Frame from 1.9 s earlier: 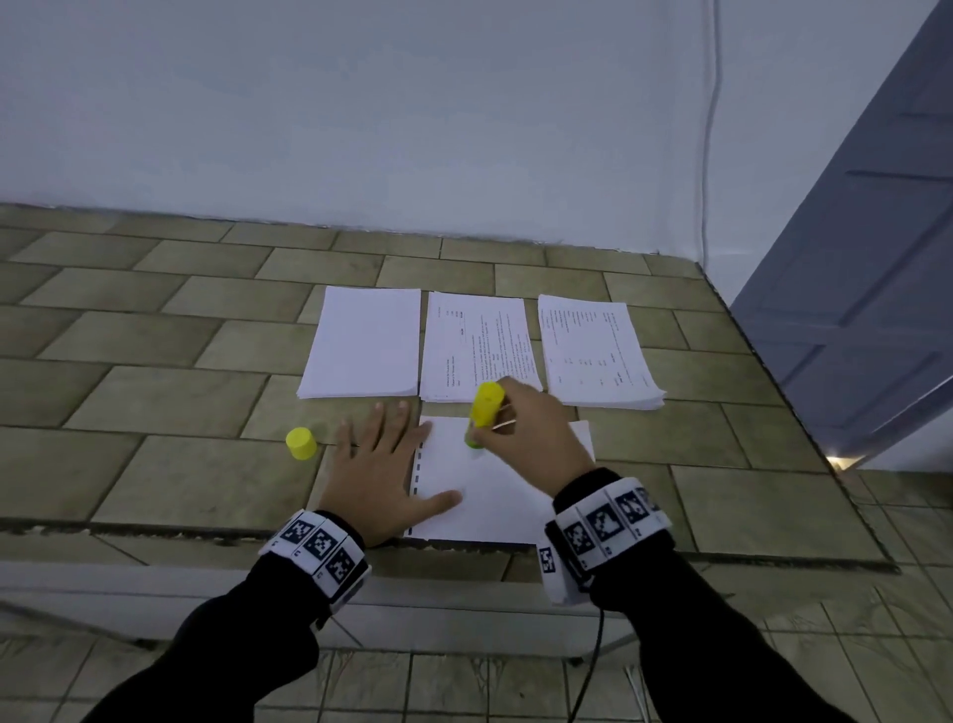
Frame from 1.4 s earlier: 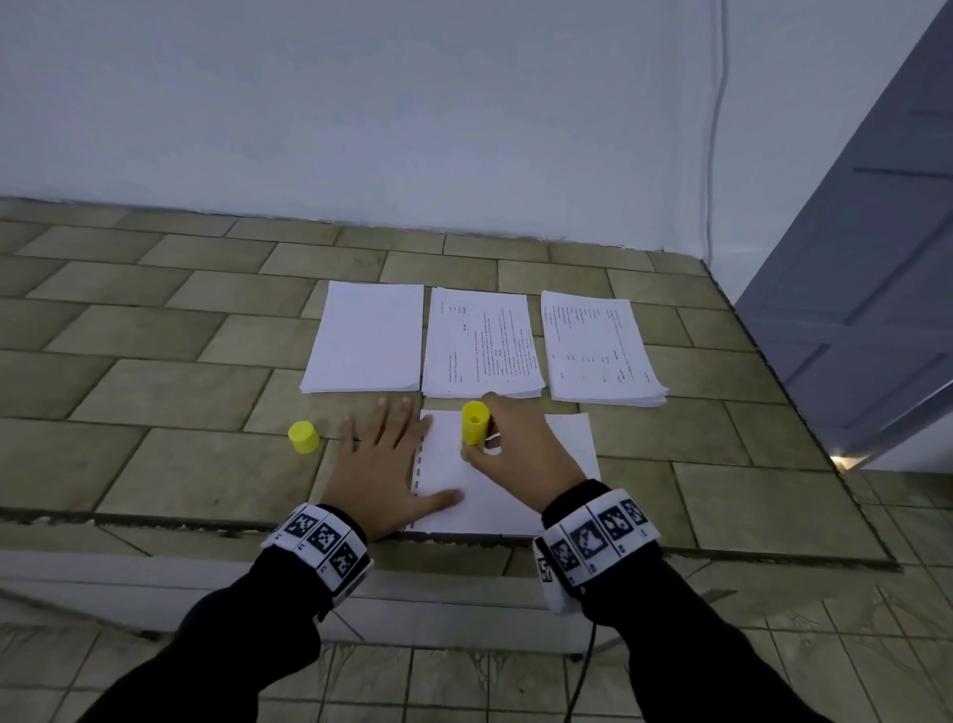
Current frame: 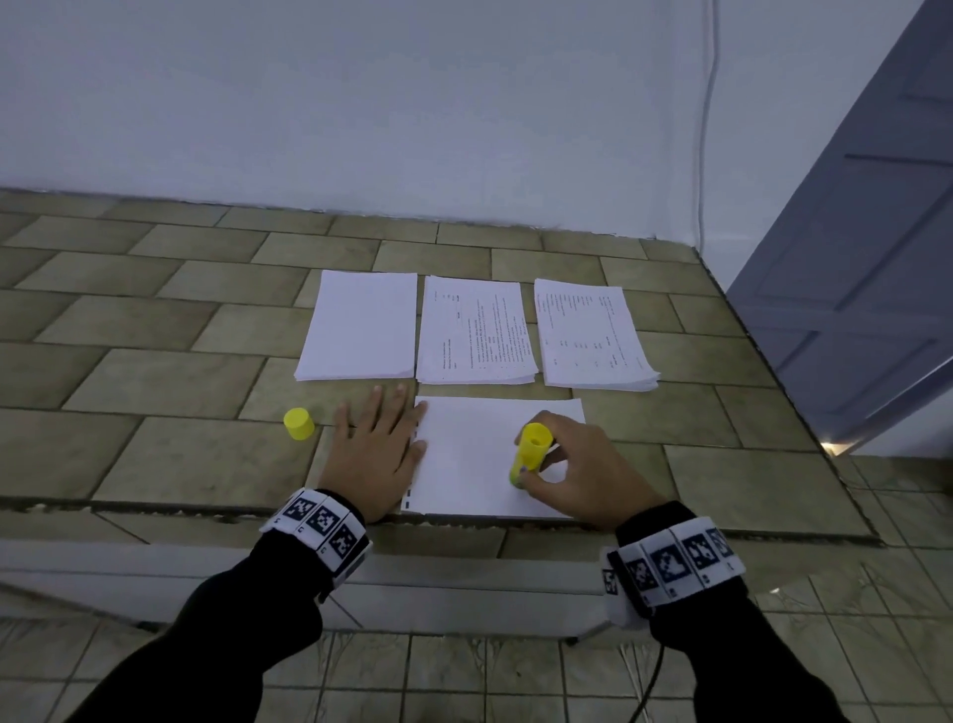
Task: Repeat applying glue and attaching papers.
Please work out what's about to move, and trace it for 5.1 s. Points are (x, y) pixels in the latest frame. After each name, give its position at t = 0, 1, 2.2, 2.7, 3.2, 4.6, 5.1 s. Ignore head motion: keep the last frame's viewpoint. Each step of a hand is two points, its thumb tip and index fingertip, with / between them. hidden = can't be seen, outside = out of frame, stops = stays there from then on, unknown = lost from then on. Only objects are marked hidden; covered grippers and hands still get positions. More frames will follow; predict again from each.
yellow glue stick: (529, 453) (428, 450) (504, 437) (523, 387) (583, 456) (659, 385) (661, 377)
left hand: (421, 439)/(419, 406) (417, 450)/(421, 417) (455, 471)/(425, 398) (454, 470)/(424, 398) (456, 470)/(424, 398) (451, 464)/(421, 395) (443, 458)/(413, 398)
right hand: (517, 470)/(528, 466) (426, 471)/(422, 447) (501, 461)/(499, 442) (523, 403)/(529, 395) (574, 478)/(568, 453) (648, 395)/(673, 382) (574, 400)/(588, 413)

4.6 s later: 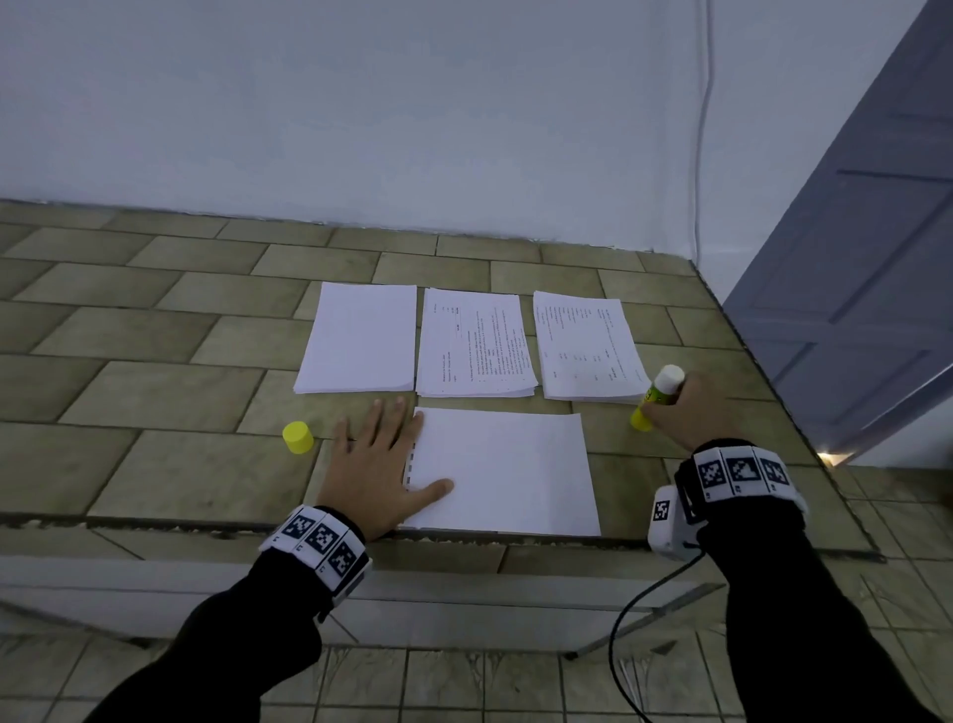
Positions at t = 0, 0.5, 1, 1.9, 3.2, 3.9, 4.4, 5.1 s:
sheet printed with a table: (588, 344) (588, 344) (588, 344) (580, 339) (499, 442) (499, 464) stops
left hand: (449, 478)/(419, 407) (441, 472)/(411, 410) (441, 467)/(408, 404) (437, 466)/(415, 407) (426, 443)/(435, 438) (421, 468)/(425, 458) (419, 473)/(422, 460) (446, 451)/(435, 407)
right hand: (646, 407)/(670, 394) (572, 412)/(586, 426) (559, 388)/(578, 378) (570, 362)/(581, 373) (572, 466)/(570, 448) (568, 494)/(568, 463) (567, 498)/(568, 465) (565, 492)/(561, 458)

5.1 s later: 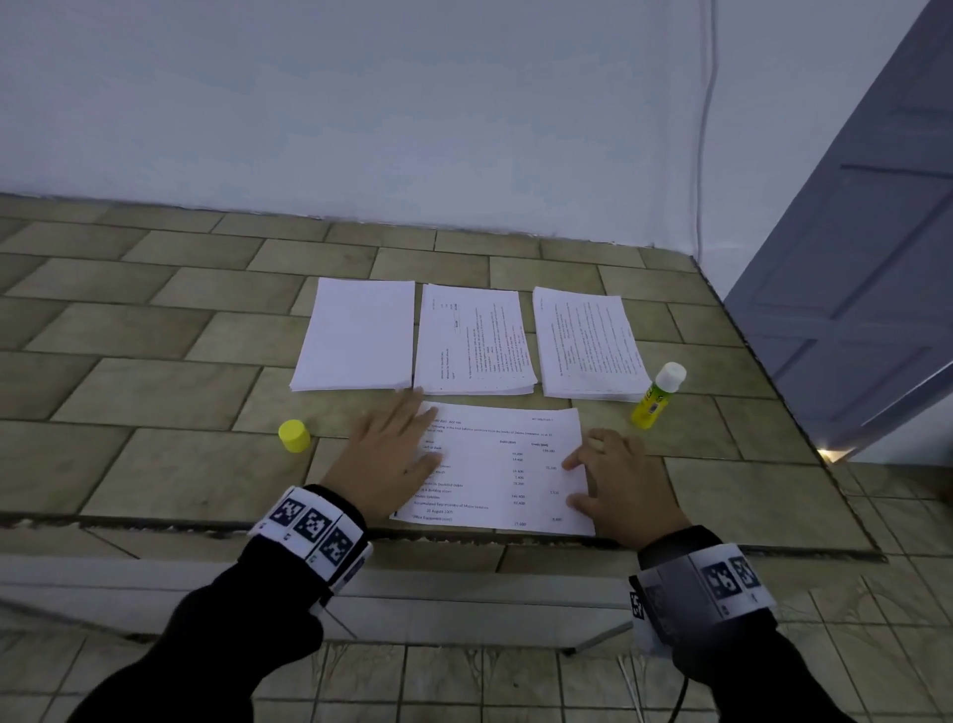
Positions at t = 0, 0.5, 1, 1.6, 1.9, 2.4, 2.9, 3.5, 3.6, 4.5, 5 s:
sheet printed with a table: (493, 468) (492, 466) (492, 466) (492, 466) (492, 466) (492, 466) (492, 466) (499, 462) (506, 453) (465, 326) (469, 321)
left hand: (444, 450)/(432, 405) (438, 460)/(431, 419) (440, 460)/(429, 427) (438, 458)/(432, 413) (438, 459)/(421, 420) (439, 459)/(423, 420) (441, 457)/(422, 405) (460, 475)/(422, 400) (461, 473)/(421, 397) (458, 471)/(429, 408) (452, 465)/(431, 408)
right hand: (564, 491)/(560, 456) (434, 464)/(451, 418) (536, 442)/(561, 405) (521, 456)/(542, 410) (517, 436)/(544, 412) (548, 452)/(563, 410) (557, 422)/(550, 390) (572, 398)/(564, 403) (575, 391)/(567, 396) (522, 360)/(526, 356) (517, 353)/(528, 345)

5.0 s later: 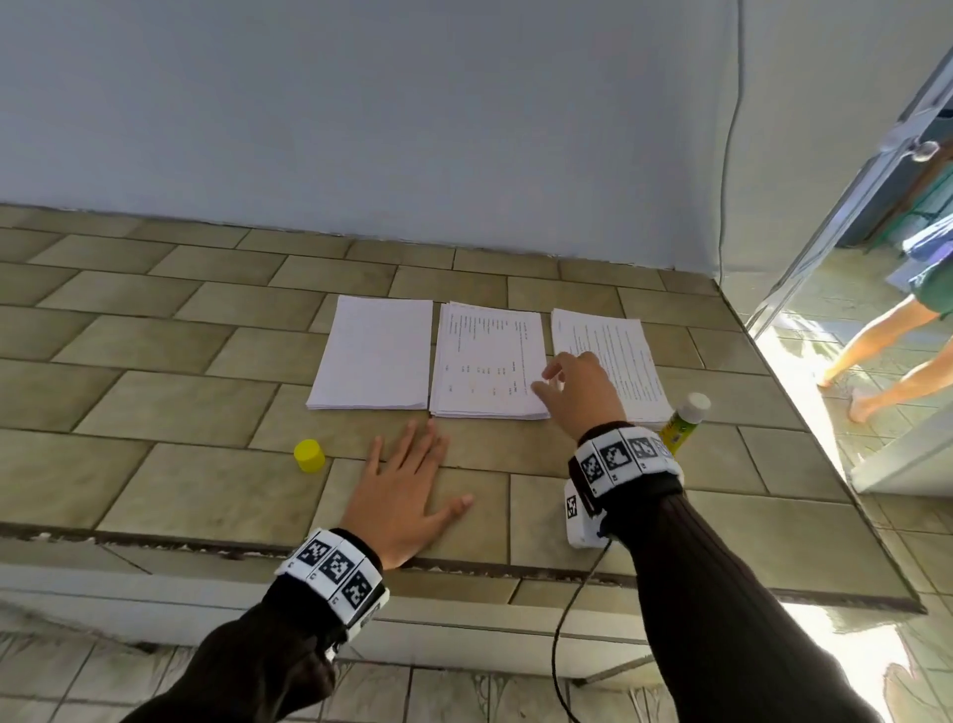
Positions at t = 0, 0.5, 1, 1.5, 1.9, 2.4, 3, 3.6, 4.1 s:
yellow glue stick: (682, 425) (682, 425) (671, 427) (670, 425) (667, 425) (643, 433) (544, 427) (460, 410) (501, 413)
blank sheet with dashed edge: (374, 352) (374, 352) (374, 352) (388, 346) (497, 356) (513, 496) stops
left hand: (469, 493)/(447, 431) (432, 371)/(408, 351) (415, 396)/(378, 374) (393, 333)/(369, 339) (473, 407)/(474, 362) (448, 545)/(492, 489) (454, 505)/(443, 438) (450, 505)/(434, 435) (447, 505)/(431, 435)
right hand: (536, 378)/(547, 370) (661, 391)/(744, 356) (652, 428)/(674, 413) (655, 430)/(672, 413) (656, 441)/(670, 414) (631, 442)/(643, 415) (535, 432)/(549, 406) (451, 423)/(460, 408) (489, 422)/(499, 405)

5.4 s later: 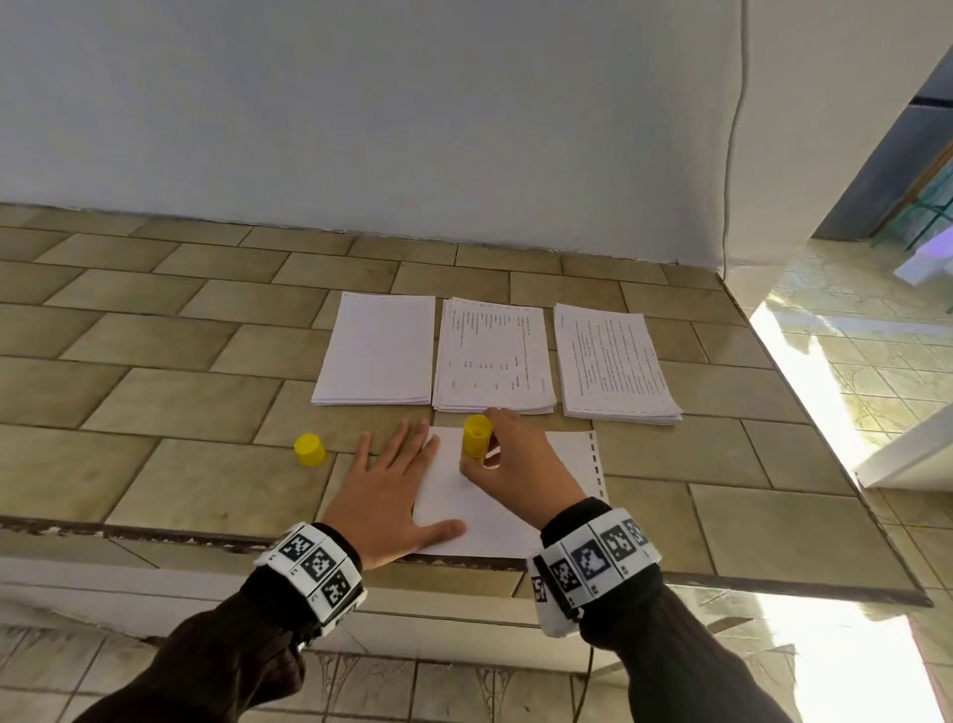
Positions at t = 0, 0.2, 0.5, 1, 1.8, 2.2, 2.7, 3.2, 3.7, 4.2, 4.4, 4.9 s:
yellow glue stick: (475, 443) (541, 444) (594, 446) (452, 480) (567, 484) (592, 473) (443, 485) (462, 414) (517, 471) (516, 438) (520, 410) (582, 467)
right hand: (461, 455)/(471, 442) (528, 447)/(541, 452) (578, 453)/(586, 447) (439, 495)/(448, 481) (553, 499)/(549, 480) (574, 486)/(572, 470) (435, 499)/(429, 468) (456, 425)/(462, 403) (505, 481)/(502, 464) (514, 450)/(514, 443) (515, 421)/(525, 421) (566, 477)/(562, 459)

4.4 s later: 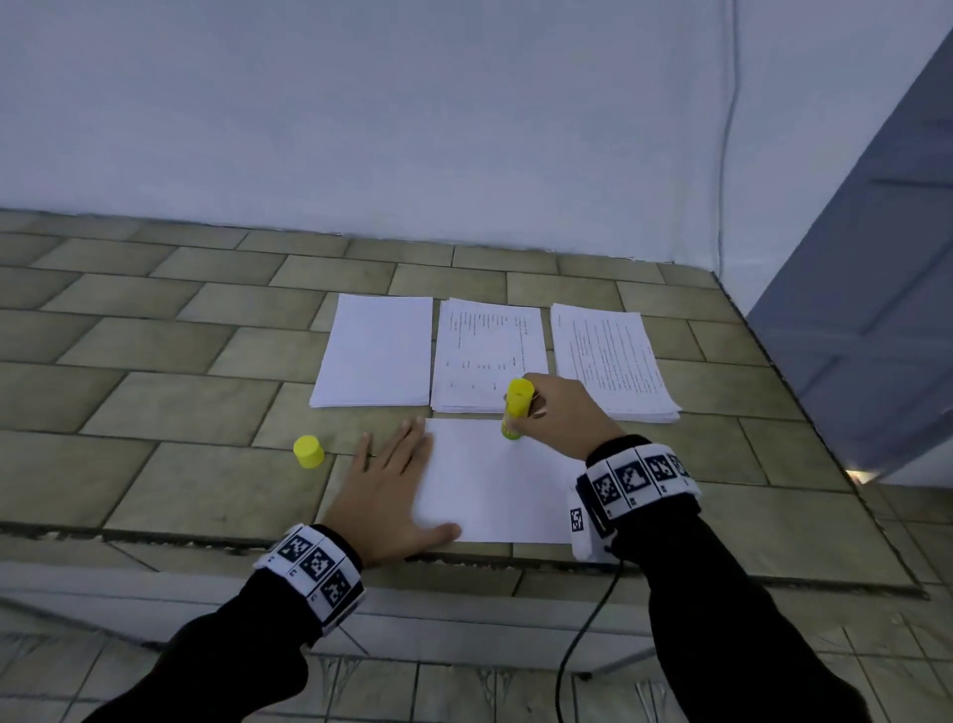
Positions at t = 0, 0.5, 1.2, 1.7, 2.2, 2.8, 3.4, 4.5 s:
yellow glue stick: (517, 408) (579, 464) (580, 407) (606, 438) (673, 416) (681, 414) stops
sheet printed with paragraphs: (612, 361) (612, 361) (612, 361) (612, 361) (612, 361) (612, 361) (612, 361) (503, 434)
left hand: (458, 525)/(429, 430) (460, 517)/(425, 427) (459, 516)/(424, 427) (462, 517)/(423, 429) (456, 504)/(424, 432) (455, 496)/(422, 426) (453, 495)/(423, 425) (416, 460)/(432, 428)
right hand: (512, 420)/(522, 420) (564, 475)/(560, 457) (572, 420)/(574, 409) (605, 445)/(609, 428) (660, 426)/(687, 409) (595, 422)/(600, 433) (584, 391)/(599, 388) (572, 474)/(565, 436)

